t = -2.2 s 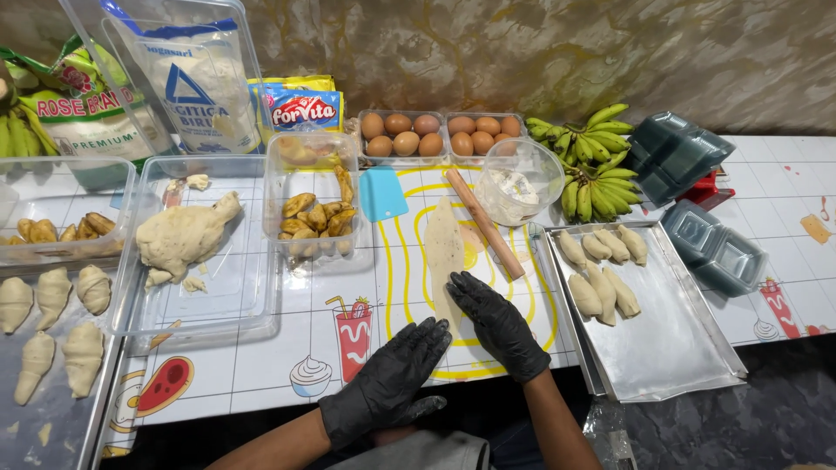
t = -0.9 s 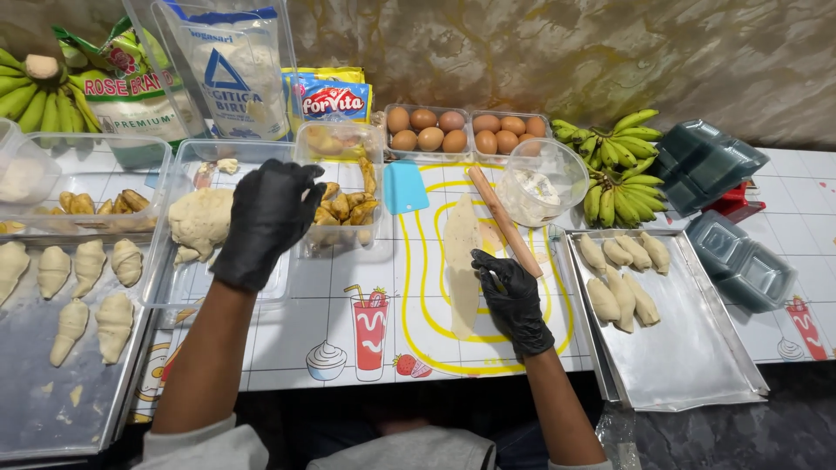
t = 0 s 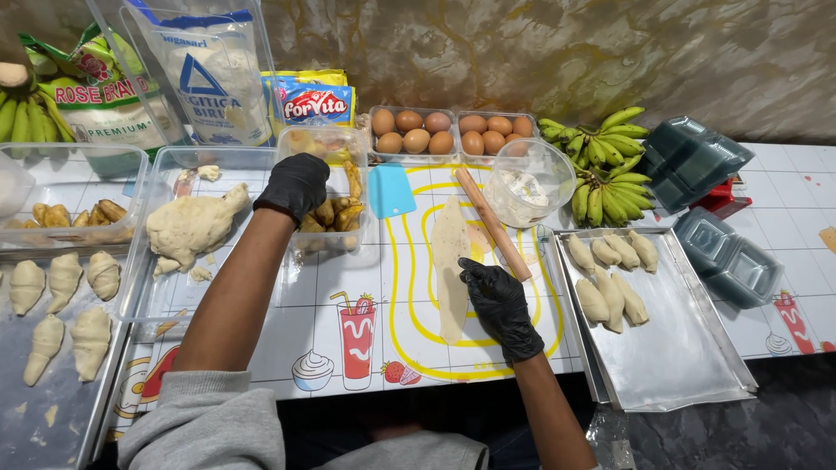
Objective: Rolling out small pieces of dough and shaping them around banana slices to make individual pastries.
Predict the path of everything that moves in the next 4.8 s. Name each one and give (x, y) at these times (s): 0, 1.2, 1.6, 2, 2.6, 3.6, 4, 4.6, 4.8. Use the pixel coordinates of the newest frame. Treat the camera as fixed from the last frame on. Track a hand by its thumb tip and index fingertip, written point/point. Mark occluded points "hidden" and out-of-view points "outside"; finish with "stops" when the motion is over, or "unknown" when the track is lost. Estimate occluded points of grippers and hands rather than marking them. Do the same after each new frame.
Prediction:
yellow banana slice: hidden hidden (339, 196) (349, 157) (462, 316) (456, 326) stops
left hand: (320, 190)/(322, 179) (341, 197)/(340, 182) (341, 208)/(342, 184) (358, 168)/(354, 151) (470, 300)/(472, 282) (444, 349)/(443, 338) (445, 340)/(443, 331) (454, 342)/(445, 324) (452, 342)/(440, 328)
right hand: (463, 277)/(463, 267) (457, 279)/(464, 271) (458, 278)/(465, 269) (460, 276)/(463, 266) (463, 317)/(465, 292) (455, 334)/(459, 310) (459, 326)/(459, 305) (459, 331)/(460, 308) (450, 338)/(456, 309)

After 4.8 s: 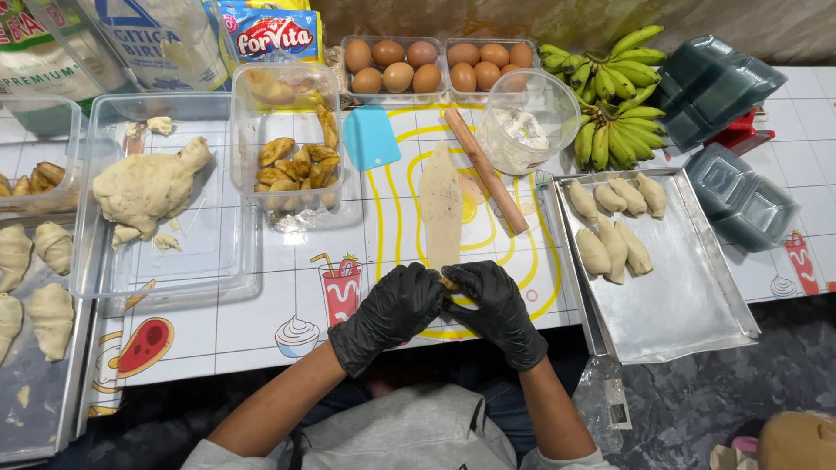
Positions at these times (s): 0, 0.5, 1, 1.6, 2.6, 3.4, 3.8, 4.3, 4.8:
flattened strip of dough: (441, 214) (442, 214) (441, 216) (441, 217) (436, 213) (440, 212) (439, 211) (438, 208) (437, 197)
left hand: (444, 302)/(431, 288) (443, 299)/(437, 280) (439, 283)/(436, 270) (433, 283)/(436, 273) (436, 267)/(432, 251) (434, 260)/(429, 249) (433, 252)/(427, 246) (442, 252)/(436, 234) (431, 248)/(430, 235)
right hand: (442, 299)/(447, 270) (451, 292)/(450, 272) (448, 292)/(450, 267) (452, 284)/(454, 263) (444, 275)/(448, 248) (446, 265)/(448, 232) (451, 259)/(449, 236) (449, 251)/(446, 225) (445, 248)/(443, 216)

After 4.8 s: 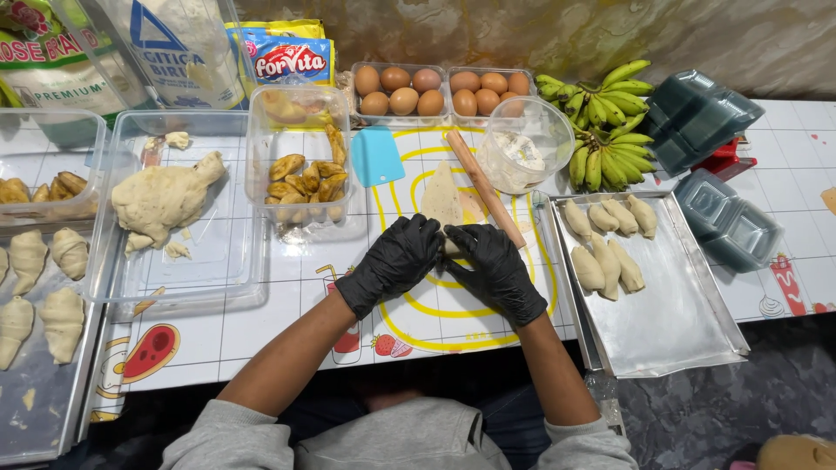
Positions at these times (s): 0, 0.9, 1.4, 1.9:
flattened strip of dough: (441, 206) (449, 195) (452, 150) (417, 201)
left hand: (432, 260)/(431, 248) (458, 211)/(459, 196) (465, 130)/(463, 121) (417, 193)/(418, 194)
right hand: (445, 259)/(444, 228) (456, 205)/(456, 182) (463, 129)/(479, 93) (424, 185)/(447, 129)

